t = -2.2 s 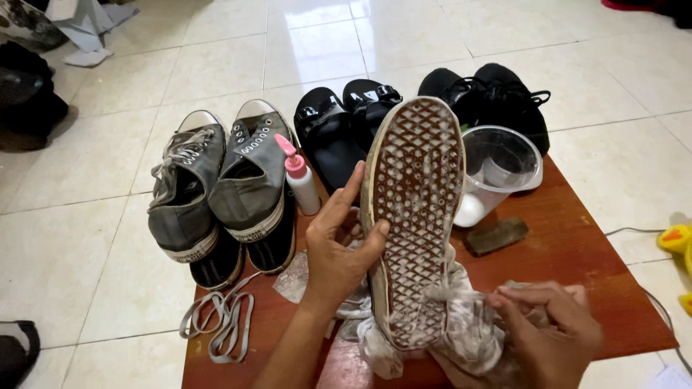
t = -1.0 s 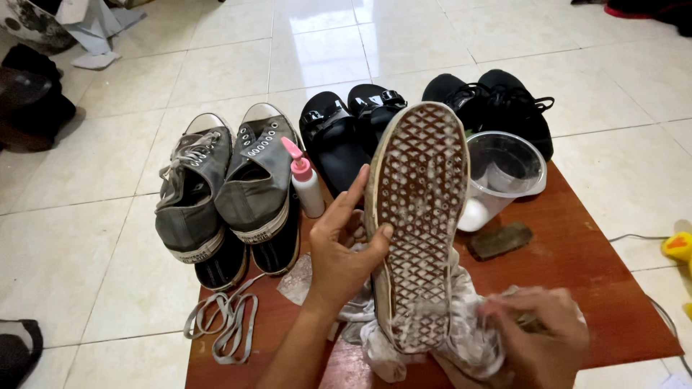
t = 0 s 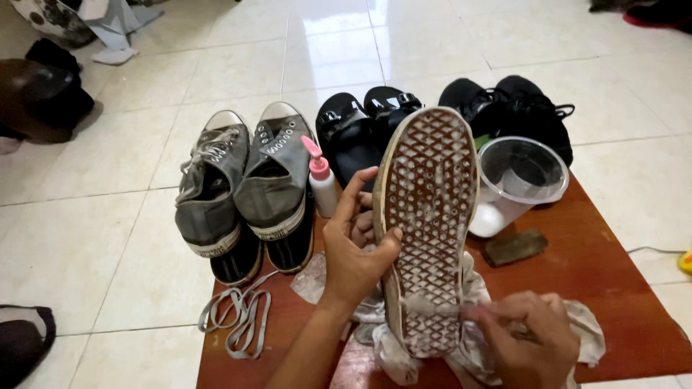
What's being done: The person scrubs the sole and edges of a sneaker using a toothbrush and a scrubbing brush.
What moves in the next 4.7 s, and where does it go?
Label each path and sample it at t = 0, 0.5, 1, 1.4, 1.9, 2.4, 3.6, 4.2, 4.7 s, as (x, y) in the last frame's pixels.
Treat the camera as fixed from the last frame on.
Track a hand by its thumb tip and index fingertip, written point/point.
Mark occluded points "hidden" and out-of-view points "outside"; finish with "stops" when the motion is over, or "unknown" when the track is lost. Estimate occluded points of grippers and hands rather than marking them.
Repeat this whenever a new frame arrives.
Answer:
clear toothbrush: (456, 310) (447, 327) (446, 330) (446, 339) (485, 300) (484, 298) (471, 285) (471, 288) (462, 282)
right hand: (460, 306)/(482, 315) (449, 323)/(472, 331) (456, 317)/(470, 325) (456, 327)/(473, 341) (487, 298)/(508, 300) (494, 293)/(509, 305) (480, 319)/(476, 287) (480, 338)/(477, 300) (475, 314)/(470, 281)

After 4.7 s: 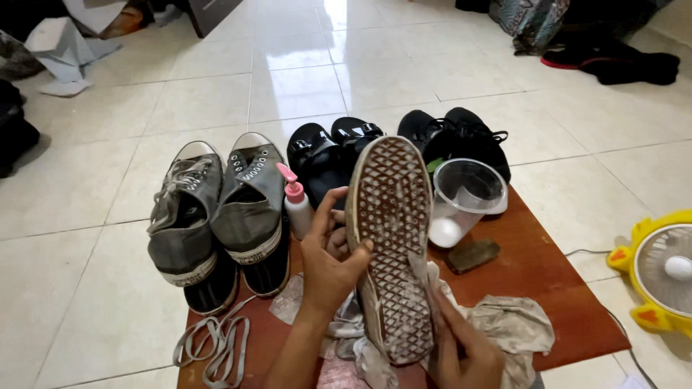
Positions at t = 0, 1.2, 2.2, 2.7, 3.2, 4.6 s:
clear toothbrush: (431, 292) hidden (396, 294) (398, 286) (393, 295) hidden

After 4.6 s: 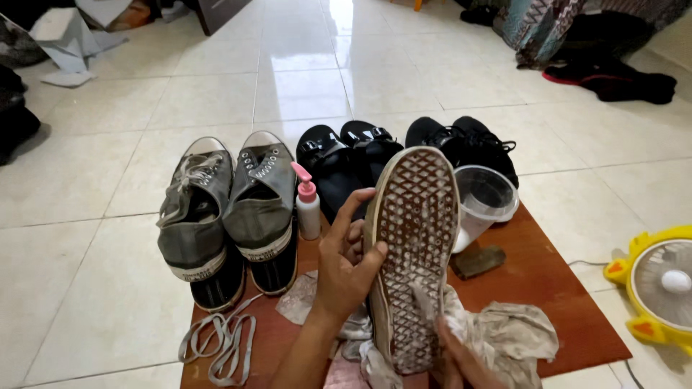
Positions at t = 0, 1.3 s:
sneaker with brown waffle sole: (412, 257) (394, 256)
left hand: (380, 242)/(374, 194) (355, 238)/(346, 185)

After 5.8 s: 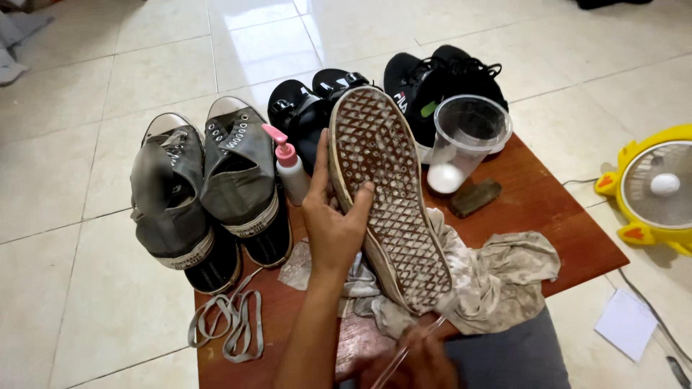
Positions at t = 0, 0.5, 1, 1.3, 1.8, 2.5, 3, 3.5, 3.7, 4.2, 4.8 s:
sneaker with brown waffle sole: (387, 200) (380, 201) (376, 205) (376, 205) (376, 205) (373, 204) (373, 205) (381, 207) (386, 206) (393, 207) (394, 211)
clear toothbrush: (409, 348) (405, 343) (399, 343) (405, 337) (396, 346) (395, 349) (452, 315) (456, 301) (445, 268) (439, 243) (438, 234)
left hand: (368, 184)/(323, 130) (361, 185)/(318, 130) (357, 186)/(313, 132) (356, 187)/(314, 132) (354, 187)/(312, 133) (351, 186)/(310, 132) (348, 185)/(311, 133) (353, 185)/(320, 133) (359, 186)/(324, 131) (366, 187)/(329, 129) (368, 191)/(331, 133)
right hand: (414, 339)/(404, 347) (420, 330)/(406, 332) (410, 329)/(397, 330) (417, 330)/(406, 322) (408, 337)/(400, 332) (408, 338)/(398, 333) (453, 326)/(433, 321) (467, 319)/(461, 290) (460, 291)/(450, 264) (461, 271)/(447, 238) (458, 261)/(445, 227)

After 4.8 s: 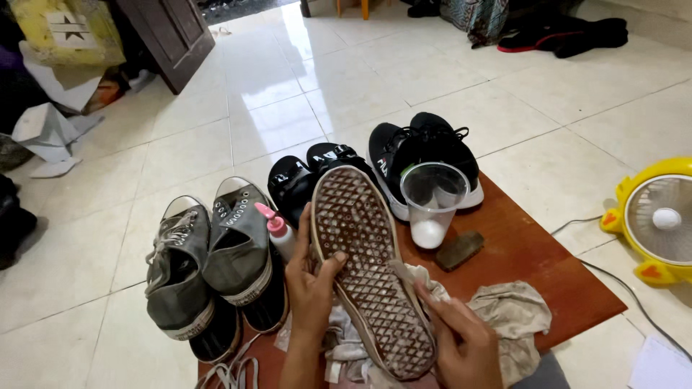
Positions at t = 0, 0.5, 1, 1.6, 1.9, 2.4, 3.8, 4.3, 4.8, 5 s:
sneaker with brown waffle sole: (368, 271) (370, 273) (375, 276) (378, 275) (388, 282) (383, 285) (377, 290) (372, 293) (359, 294) (355, 295)
clear toothbrush: (415, 290) (419, 273) (415, 247) (437, 258) (439, 222) (423, 195) (406, 189) (369, 242) (375, 227) (370, 264)
left hand: (342, 256)/(308, 207) (347, 261)/(313, 207) (356, 266)/(320, 209) (359, 273)/(326, 211) (369, 284)/(333, 216) (366, 287)/(336, 218) (366, 300)/(346, 222) (367, 296)/(348, 219) (336, 293)/(336, 221) (301, 268)/(331, 218)
right hand: (437, 315)/(420, 282) (428, 297)/(420, 263) (429, 281)/(424, 245) (443, 289)/(444, 258) (450, 256)/(444, 220) (448, 228)/(432, 189) (403, 161)/(423, 176) (381, 181)/(385, 205) (389, 178)/(395, 206) (384, 212)/(392, 242)

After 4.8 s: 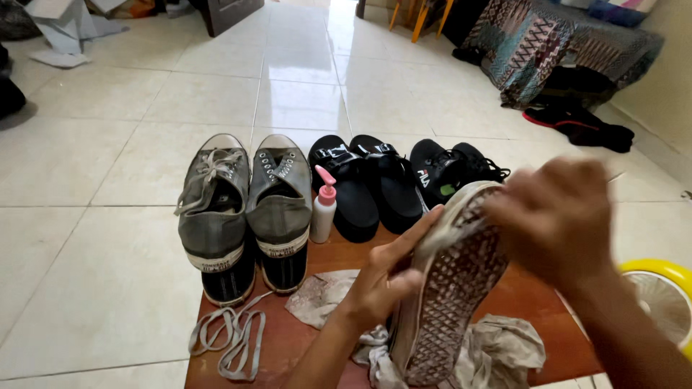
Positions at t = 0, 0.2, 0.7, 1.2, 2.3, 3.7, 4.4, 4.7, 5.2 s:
sneaker with brown waffle sole: (446, 283) (443, 282) (447, 277) (443, 271) (434, 256) (437, 256) (395, 232) (398, 231) (413, 247)
clear toothbrush: (467, 228) (453, 259) (450, 307) (452, 295) (434, 293) (433, 338) (457, 367) (422, 361) (458, 355)
left hand: (423, 275)/(438, 210) (400, 241)/(432, 205) (419, 248)/(430, 205) (424, 250)/(419, 199) (418, 247)/(401, 191) (423, 250)/(407, 195) (372, 219)/(344, 182) (374, 218)/(345, 181) (393, 227)/(369, 186)
right hand: (501, 189)/(497, 215) (487, 217)/(484, 247) (469, 309)/(481, 305) (465, 294)/(489, 313) (444, 299)/(450, 296) (444, 344)/(451, 340) outside/(456, 364) (438, 373)/(427, 358) (452, 371)/(457, 348)

